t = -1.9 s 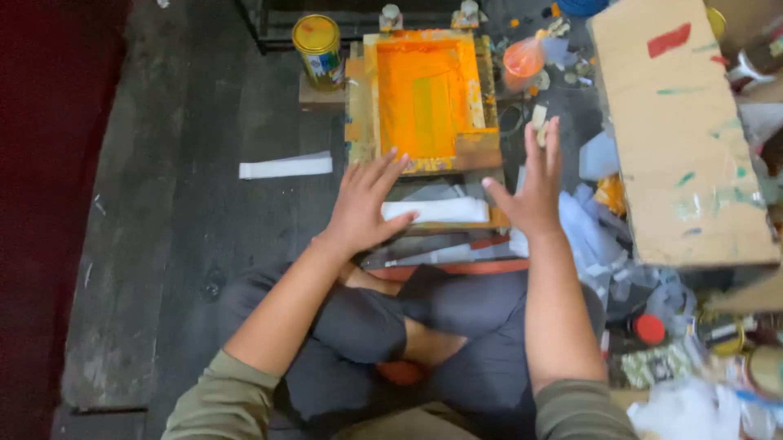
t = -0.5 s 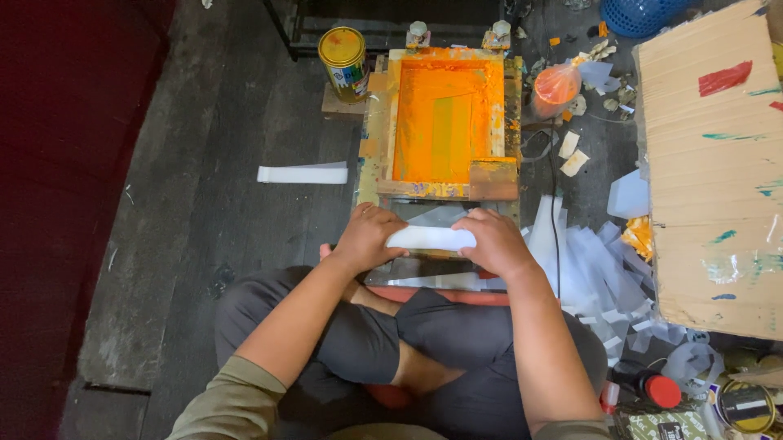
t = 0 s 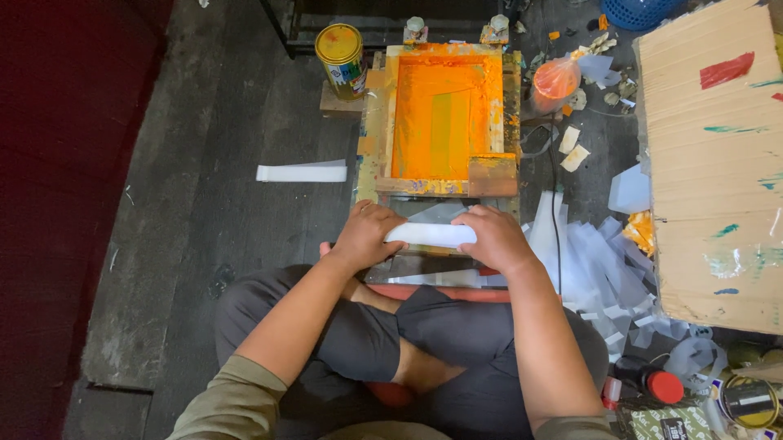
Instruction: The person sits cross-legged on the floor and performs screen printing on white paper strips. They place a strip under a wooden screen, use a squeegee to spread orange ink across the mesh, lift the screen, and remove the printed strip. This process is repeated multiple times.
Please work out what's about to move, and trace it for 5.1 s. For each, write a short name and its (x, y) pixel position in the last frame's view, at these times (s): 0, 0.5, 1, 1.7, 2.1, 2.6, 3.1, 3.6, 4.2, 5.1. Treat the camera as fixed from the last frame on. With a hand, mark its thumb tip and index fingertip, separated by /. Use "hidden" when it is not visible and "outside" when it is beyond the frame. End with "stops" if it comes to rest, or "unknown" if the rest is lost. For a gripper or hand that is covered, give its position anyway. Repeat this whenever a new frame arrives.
translucent white strip: (431, 233) (428, 219) (423, 196) (424, 202) (431, 195) (446, 218) (455, 225) (483, 232) (425, 196) (411, 185)
left hand: (404, 245)/(404, 222) (404, 232)/(405, 206) (378, 211)/(370, 174) (378, 194)/(379, 191) (376, 189)/(378, 186) (380, 193)/(383, 189) (397, 204)/(398, 201) (413, 231)/(415, 225) (366, 183)/(369, 186) (350, 177)/(354, 180)
right hand: (461, 249)/(457, 226) (463, 235)/(457, 209) (460, 215)/(465, 195) (449, 209)/(450, 199) (466, 202)/(470, 200) (433, 220)/(439, 194) (423, 217)/(419, 199) (422, 222)/(414, 212) (458, 199)/(451, 189) (470, 192)/(463, 182)

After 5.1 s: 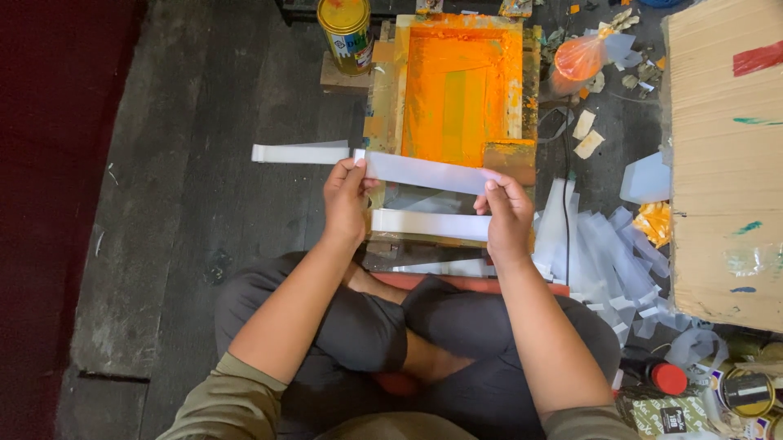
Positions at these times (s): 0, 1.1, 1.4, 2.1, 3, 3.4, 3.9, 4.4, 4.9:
translucent white strip: (428, 174) (398, 218) (417, 202) (444, 172) (456, 176) (474, 189) (504, 218) (459, 190) (426, 171)
left hand: (362, 163)/(366, 166) (427, 214)/(445, 198) (418, 207)/(432, 194) (380, 170)/(384, 163) (390, 179)/(393, 158) (407, 185)/(403, 168) (443, 210)/(439, 183) (397, 179)/(392, 159) (362, 158)/(357, 152)
right hand: (492, 183)/(484, 171) (434, 217)/(431, 214) (475, 194)/(476, 192) (503, 183)/(506, 176) (522, 185)/(533, 169) (488, 192)/(494, 159) (442, 200)/(436, 184) (467, 186)/(463, 174) (482, 180)/(477, 166)

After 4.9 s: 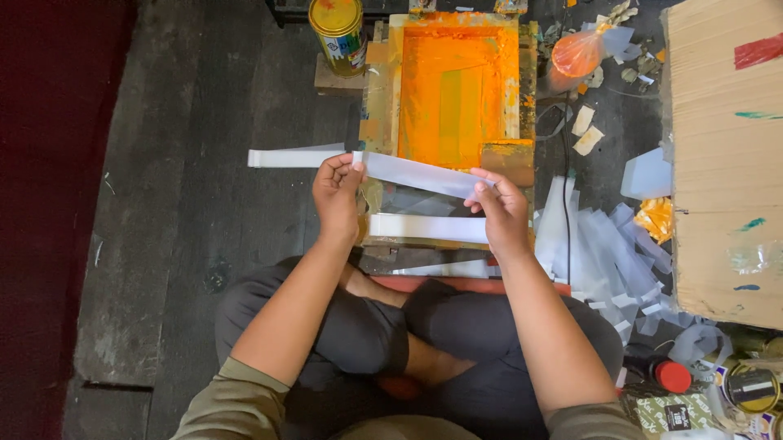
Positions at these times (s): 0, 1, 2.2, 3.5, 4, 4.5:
translucent white strip: (423, 176) (425, 174) (379, 216) (438, 173) stops
left hand: (357, 164)/(352, 158) (360, 159)/(361, 154) (423, 210)/(427, 216) (374, 163)/(376, 166) stops
right hand: (479, 184)/(475, 170) (492, 181)/(485, 169) (437, 214)/(433, 200) (505, 183)/(503, 174) stops

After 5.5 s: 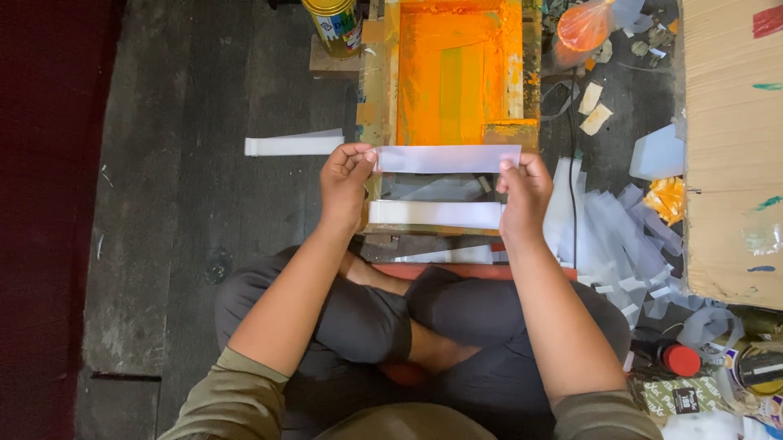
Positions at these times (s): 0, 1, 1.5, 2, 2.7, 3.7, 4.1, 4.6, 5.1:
translucent white strip: (445, 159) (463, 160) (494, 161) (494, 168) (468, 181) (426, 214) (454, 205) (449, 139) (451, 127)
wooden screen frame with orange ink: (454, 76) (454, 76) (454, 76) (454, 76) (454, 76) (454, 76) (453, 59) (459, 27) (455, 27)
left hand: (372, 153)/(370, 146) (387, 161)/(381, 153) (427, 213)/(431, 187) (441, 234)/(444, 188) (442, 244)/(453, 208) (399, 251)/(417, 210) (413, 261)/(434, 215) (423, 187)/(424, 160) (443, 188)/(444, 159)
right hand: (505, 164)/(504, 160) (485, 170)/(488, 176) (515, 159)/(512, 163) (512, 160)/(511, 158) (502, 162)/(490, 142) (490, 174)/(496, 132) (508, 138)/(511, 108) (514, 83)/(543, 39) (510, 85)/(538, 43)

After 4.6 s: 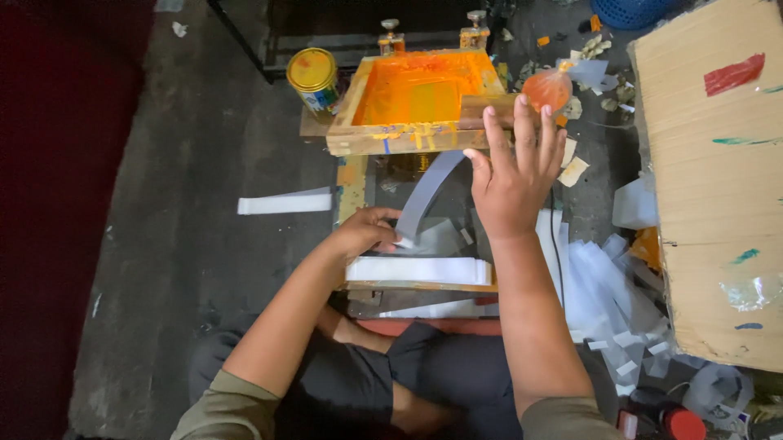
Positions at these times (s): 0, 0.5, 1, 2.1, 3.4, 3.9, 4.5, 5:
wooden screen frame with orange ink: (420, 98) (417, 99) (418, 99) (419, 108) (428, 146) stops
wooden squeegee: (492, 112) (492, 112) (492, 112) (492, 112) (492, 112) (462, 248) (429, 120) (424, 158)
left hand: (400, 239)/(404, 213) (418, 240)/(418, 212) (427, 257)/(423, 224) (398, 211)/(373, 180) (393, 223)/(374, 187) (393, 242)/(374, 213) (399, 161)/(377, 131) (398, 170)/(378, 138)
right hand: (468, 146)/(488, 108) (465, 148)/(485, 112) (465, 150)/(486, 114) (458, 165)/(483, 129) (453, 239)/(452, 172) (472, 231)/(457, 203) (447, 121)/(452, 131) (441, 170)/(427, 144)

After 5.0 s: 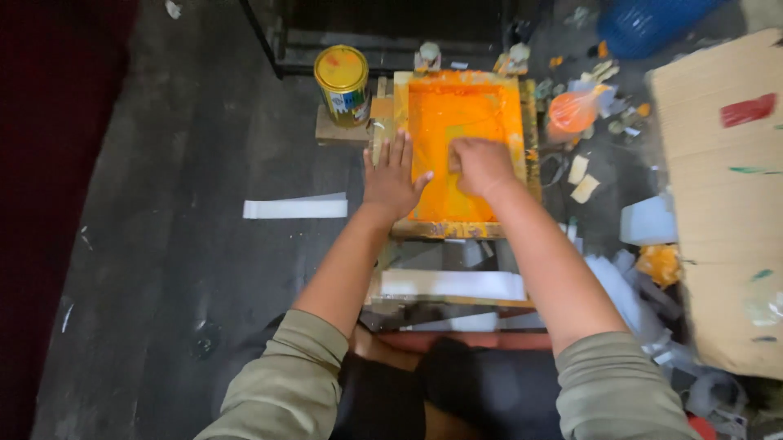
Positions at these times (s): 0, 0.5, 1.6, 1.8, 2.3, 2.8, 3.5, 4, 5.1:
wooden squeegee: (472, 160) (479, 247) (462, 151) (466, 193) (476, 216) (464, 137) (469, 240) (470, 198) (475, 251)
left hand: (430, 171)/(408, 138) (431, 249)/(404, 216) (429, 171)/(408, 138) (434, 212)/(409, 175) (435, 236)/(406, 203) (435, 158)/(410, 124) (432, 240)/(404, 203) (436, 206)/(409, 171) (433, 253)/(408, 219)
right hand: (467, 173)/(454, 146) (472, 229)/(458, 216) (459, 169)/(450, 140) (465, 199)/(451, 174) (464, 205)/(459, 196) (459, 152)/(451, 134) (460, 228)/(452, 216) (461, 190)/(454, 187) (466, 238)/(453, 204)

